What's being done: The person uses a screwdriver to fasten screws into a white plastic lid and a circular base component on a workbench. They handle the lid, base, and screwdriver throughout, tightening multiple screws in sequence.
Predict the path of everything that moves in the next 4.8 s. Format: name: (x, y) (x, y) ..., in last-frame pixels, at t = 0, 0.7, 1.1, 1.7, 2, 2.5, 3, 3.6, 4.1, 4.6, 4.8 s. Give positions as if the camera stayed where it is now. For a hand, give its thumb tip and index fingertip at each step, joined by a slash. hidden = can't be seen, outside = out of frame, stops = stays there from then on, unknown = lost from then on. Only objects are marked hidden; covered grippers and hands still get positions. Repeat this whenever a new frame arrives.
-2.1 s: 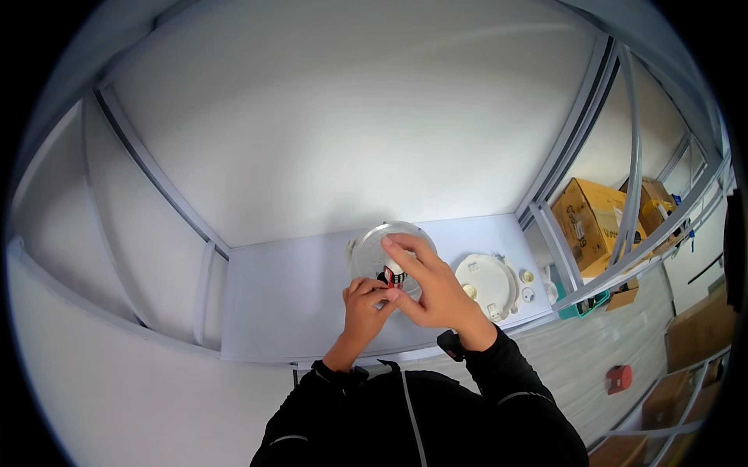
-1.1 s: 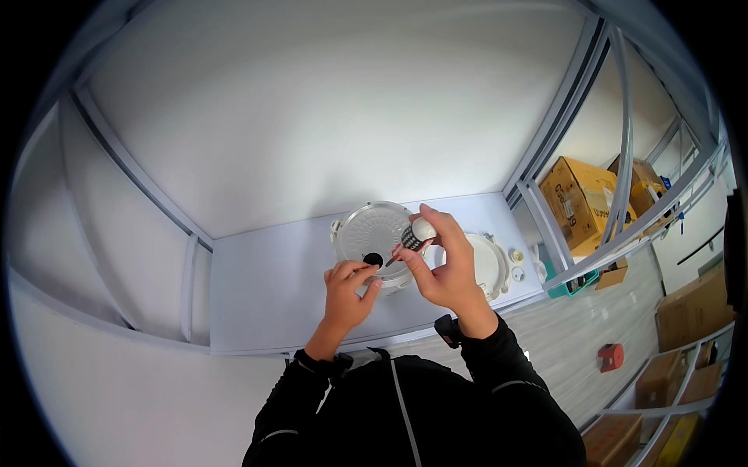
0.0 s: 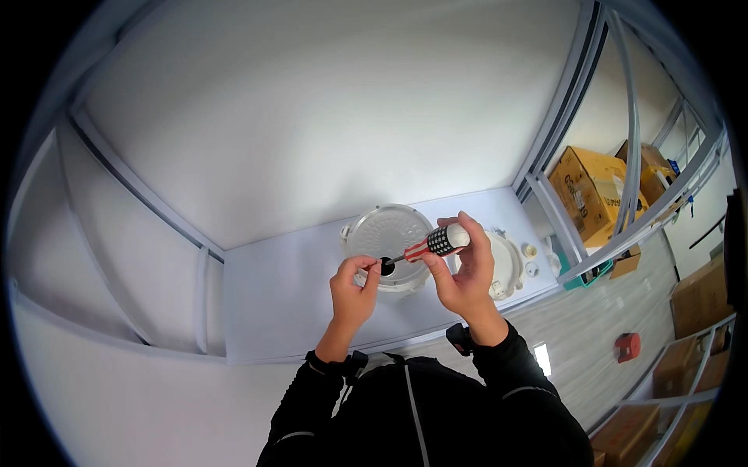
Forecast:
stars-and-stripes screwdriver: (428, 246) (419, 236) (402, 238) (410, 231) (411, 232) (429, 224) (415, 235) (398, 248) (390, 247) (383, 251) (381, 247)
round white base with metal plate: (389, 245) (389, 245) (389, 245) (389, 245) (389, 245) (381, 248) (375, 236) (373, 235) stops
left hand: (378, 265)/(372, 260) (349, 265)/(351, 249) (326, 255)/(326, 245) (345, 257)/(346, 248) (364, 268)/(355, 243) (373, 286)/(363, 263) (405, 282)/(379, 274) (387, 282)/(378, 276) stops
right hand: (424, 257)/(456, 212) (423, 247)/(466, 201) (410, 246)/(433, 214) (419, 229)/(442, 199) (418, 229)/(442, 194) (432, 224)/(468, 189) (408, 242)/(434, 204) (389, 262)/(402, 222) (375, 262)/(389, 221) (367, 263)/(375, 216) (371, 261)/(375, 214)

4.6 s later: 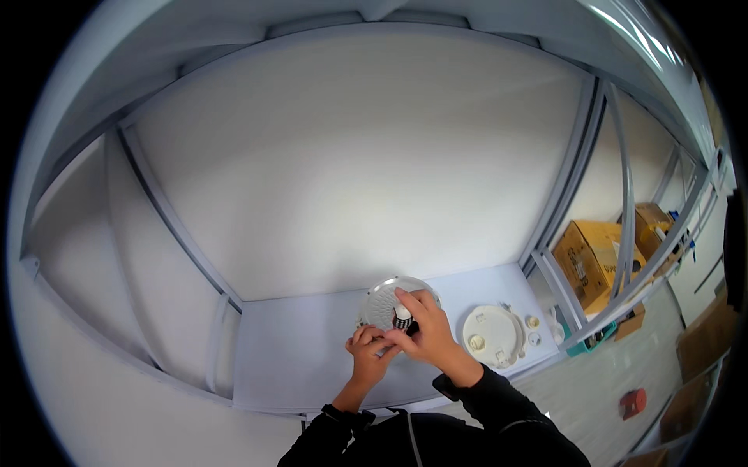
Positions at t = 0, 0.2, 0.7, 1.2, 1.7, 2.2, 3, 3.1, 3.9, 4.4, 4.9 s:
stars-and-stripes screwdriver: (401, 321) (400, 317) (399, 321) (400, 325) (396, 321) (405, 327) (400, 321) (400, 322) (394, 322) (431, 326) (552, 323)
left hand: (401, 348)/(393, 343) (400, 348)/(393, 344) (400, 348)/(393, 343) (399, 348)/(393, 342) (399, 349)/(393, 342) (400, 349)/(395, 342) (399, 348)/(394, 341) (399, 348)/(394, 341) (395, 348)/(393, 342) (391, 355)/(387, 335) (459, 346)/(460, 335)
right hand: (386, 330)/(396, 290) (390, 329)/(397, 289) (400, 332)/(393, 296) (391, 335)/(392, 300) (390, 336)/(393, 298) (398, 332)/(399, 299) (393, 333)/(395, 293) (392, 331)/(395, 292) (388, 332)/(390, 296) (417, 331)/(440, 302) (535, 324)/(575, 304)

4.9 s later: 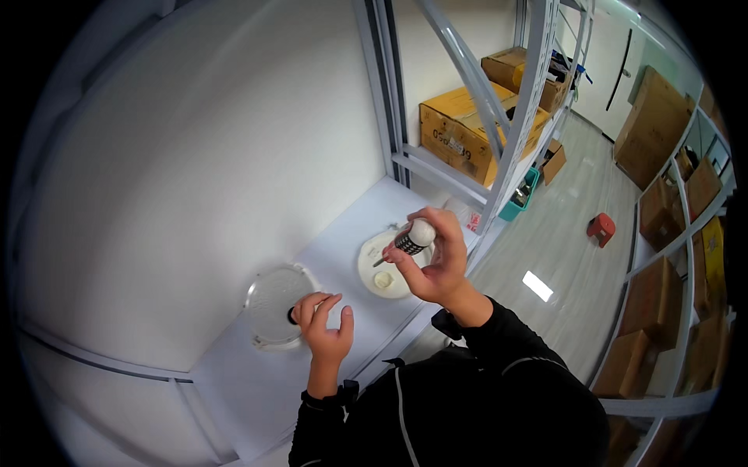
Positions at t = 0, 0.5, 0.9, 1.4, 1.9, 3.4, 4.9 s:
stars-and-stripes screwdriver: (408, 243) (497, 195) (433, 250) (424, 247) (426, 239) (436, 216) (414, 248)
white plastic lid: (389, 264) (391, 263) (386, 269) (389, 277) (385, 281) (402, 215) (392, 247)
left hand: (347, 307)/(339, 297) (432, 282)/(420, 266) (421, 301)/(411, 290) (424, 308)/(417, 307) (417, 312)/(414, 303) (416, 264)/(409, 260) (414, 302)/(397, 293)
right hand: (391, 253)/(421, 207) (482, 207)/(484, 179) (429, 257)/(428, 243) (419, 255)/(420, 242) (421, 248)/(424, 241) (430, 221)/(428, 199) (395, 260)/(384, 233)

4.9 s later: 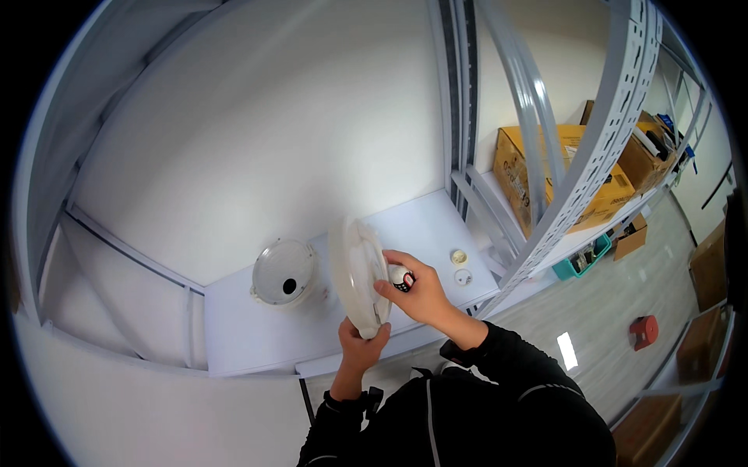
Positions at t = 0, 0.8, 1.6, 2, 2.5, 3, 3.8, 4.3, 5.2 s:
stars-and-stripes screwdriver: (403, 280) (361, 297) (386, 284) (440, 258) (465, 256) (488, 258) (521, 259) (525, 258) (470, 245)
white plastic lid: (359, 277) (324, 276) (357, 262) (391, 278) (404, 282) stops
left hand: (387, 326)/(377, 310) (339, 326)/(319, 305) (362, 306)/(354, 285) (395, 315)/(408, 297) (417, 317)/(423, 310) (442, 307)/(439, 291) (466, 282)/(461, 281) (462, 280)/(459, 281) (421, 275)/(416, 269)
right hand: (379, 283)/(383, 254) (337, 314)/(339, 265) (364, 295)/(372, 256) (426, 262)/(441, 228) (450, 259)/(473, 227) (477, 260)/(500, 229) (509, 275)/(518, 239) (511, 274)/(521, 239) (470, 256)/(487, 216)

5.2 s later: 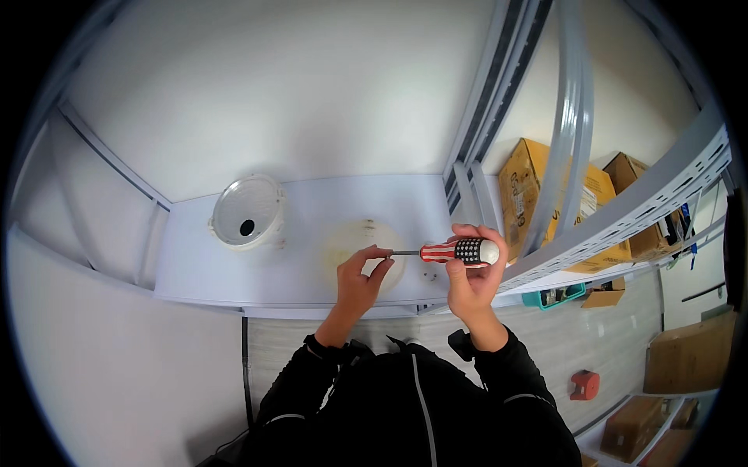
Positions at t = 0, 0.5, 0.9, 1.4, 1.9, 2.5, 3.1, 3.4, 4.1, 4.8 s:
stars-and-stripes screwdriver: (449, 251) (376, 254) (353, 252) (390, 232) (403, 215) (395, 216) (392, 217) (392, 217) (382, 213) (387, 223)
left hand: (387, 259)/(383, 251) (333, 265)/(332, 259) (322, 270)/(319, 263) (352, 260)/(349, 252) (383, 260)/(372, 234) (377, 266)/(371, 242) (379, 266)/(374, 241) stops
right hand: (444, 263)/(479, 227) (373, 261)/(407, 221) (344, 260)/(379, 222) (384, 234)/(424, 195) (396, 218)/(415, 190) (386, 222)/(402, 200) (383, 224)/(398, 203) (383, 224)/(398, 203) (372, 222)/(384, 190) (386, 223)/(400, 208)

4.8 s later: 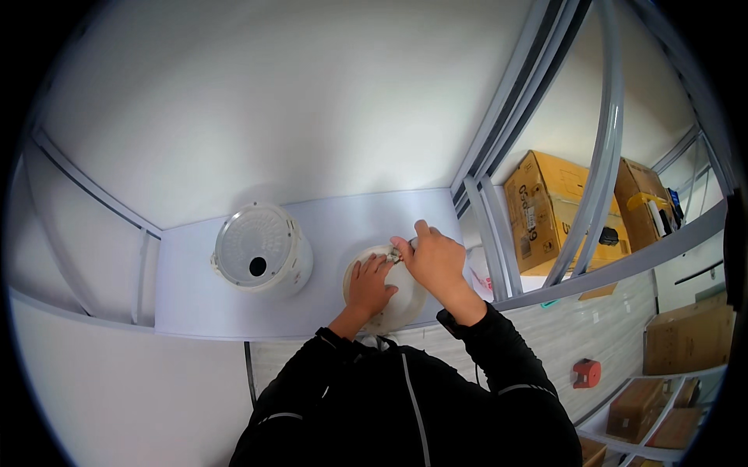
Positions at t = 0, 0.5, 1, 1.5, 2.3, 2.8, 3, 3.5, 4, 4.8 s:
stars-and-stripes screwdriver: (406, 249) (405, 248) (406, 247) (407, 250) (406, 248) (409, 248) (405, 246) (450, 236) (505, 274) (499, 276)
white plastic lid: (385, 288) (383, 288) (384, 288) (384, 288) (382, 288) (383, 286) (384, 285) (395, 277) stops
left hand: (394, 290)/(391, 262) (393, 290)/(393, 260) (392, 291)/(395, 261) (394, 291)/(396, 262) (394, 290)/(396, 260) (394, 292)/(396, 261) (394, 291)/(396, 261) (408, 279)/(411, 257) (445, 296)/(445, 296) (451, 287)/(451, 285)
right hand: (405, 249)/(418, 233) (403, 250)/(419, 233) (396, 249)/(413, 232) (399, 248)/(418, 231) (402, 252)/(415, 235) (403, 250)/(417, 230) (399, 254)/(408, 233) (444, 242)/(460, 226) (497, 291)/(525, 274) (487, 293)/(517, 273)

